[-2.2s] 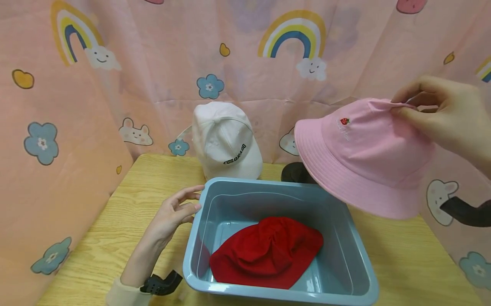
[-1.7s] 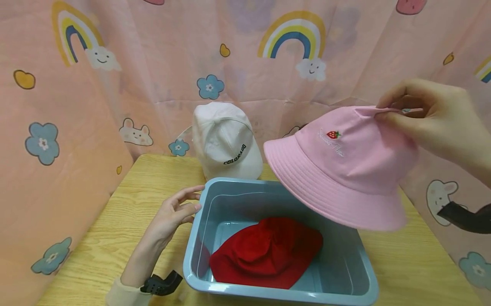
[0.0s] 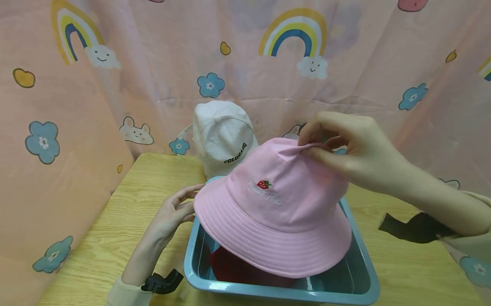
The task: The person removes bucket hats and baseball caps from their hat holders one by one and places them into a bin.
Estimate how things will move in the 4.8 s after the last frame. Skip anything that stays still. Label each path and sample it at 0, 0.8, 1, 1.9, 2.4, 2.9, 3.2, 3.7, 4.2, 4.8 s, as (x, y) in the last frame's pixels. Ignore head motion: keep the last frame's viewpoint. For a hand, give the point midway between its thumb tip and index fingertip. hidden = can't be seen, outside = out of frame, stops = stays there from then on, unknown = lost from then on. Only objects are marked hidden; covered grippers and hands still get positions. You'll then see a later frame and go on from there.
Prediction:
pink bucket hat: (278, 207) (273, 222) (271, 229) (267, 238) (265, 245) (265, 248) stops
right hand: (310, 151) (301, 173) (299, 180) (284, 202) (276, 225) (275, 234) (270, 239) (266, 248) (266, 254) (266, 256)

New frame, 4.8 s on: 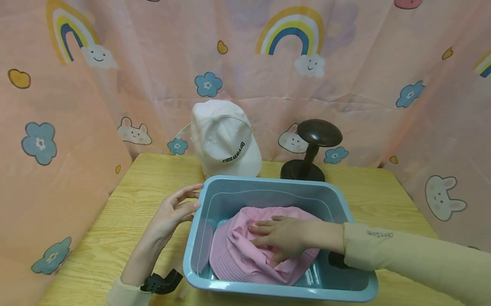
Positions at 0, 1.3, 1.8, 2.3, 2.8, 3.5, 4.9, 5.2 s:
right hand: (265, 255) (265, 220) (264, 205) (262, 187) (262, 166) (255, 144) (236, 124) (237, 121)

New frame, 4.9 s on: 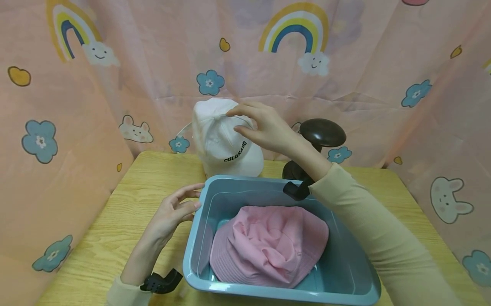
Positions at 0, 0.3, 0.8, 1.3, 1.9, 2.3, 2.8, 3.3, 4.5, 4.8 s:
white Colorado baseball cap: (226, 137) (226, 137) (226, 137) (226, 137) (226, 137) (226, 137) (225, 137) (225, 137) (226, 129) (229, 127)
right hand: (238, 124) (238, 120) (235, 120) (229, 118) (223, 119) (220, 119) (221, 118) (223, 116) (236, 97) (241, 92)

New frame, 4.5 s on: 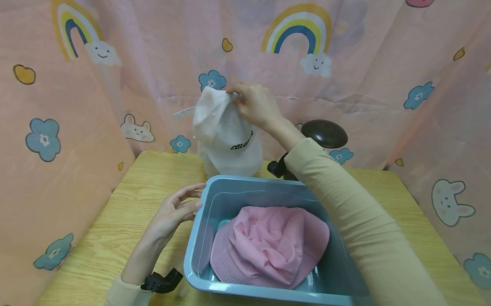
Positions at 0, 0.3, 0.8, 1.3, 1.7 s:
white Colorado baseball cap: (228, 129) (231, 127) (239, 124) (243, 122) (250, 121)
right hand: (238, 97) (244, 93) (253, 88) (262, 83) (270, 80)

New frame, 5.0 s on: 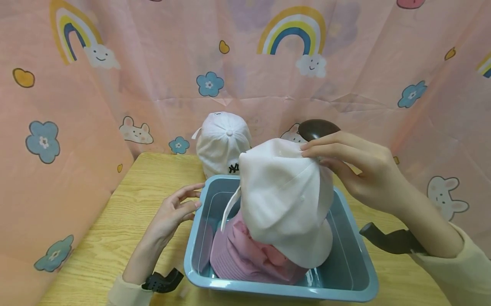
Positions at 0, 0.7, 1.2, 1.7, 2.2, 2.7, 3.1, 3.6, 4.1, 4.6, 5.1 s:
white Colorado baseball cap: (286, 200) (287, 219) (279, 229) (268, 236) (268, 243) (268, 242) (268, 242) (269, 246) stops
right hand: (318, 158) (316, 181) (296, 195) (272, 211) (262, 225) (264, 235) (270, 245) (264, 246) (259, 252) (257, 254) (255, 255)

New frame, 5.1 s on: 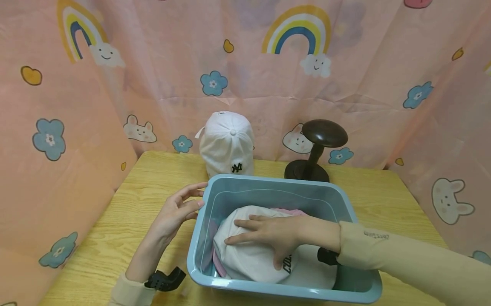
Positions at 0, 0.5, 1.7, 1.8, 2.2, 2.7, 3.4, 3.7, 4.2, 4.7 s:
right hand: (258, 255) (255, 244) (256, 199) (256, 194) (253, 182) (249, 161) (243, 138) (239, 134) (237, 131) (235, 133)

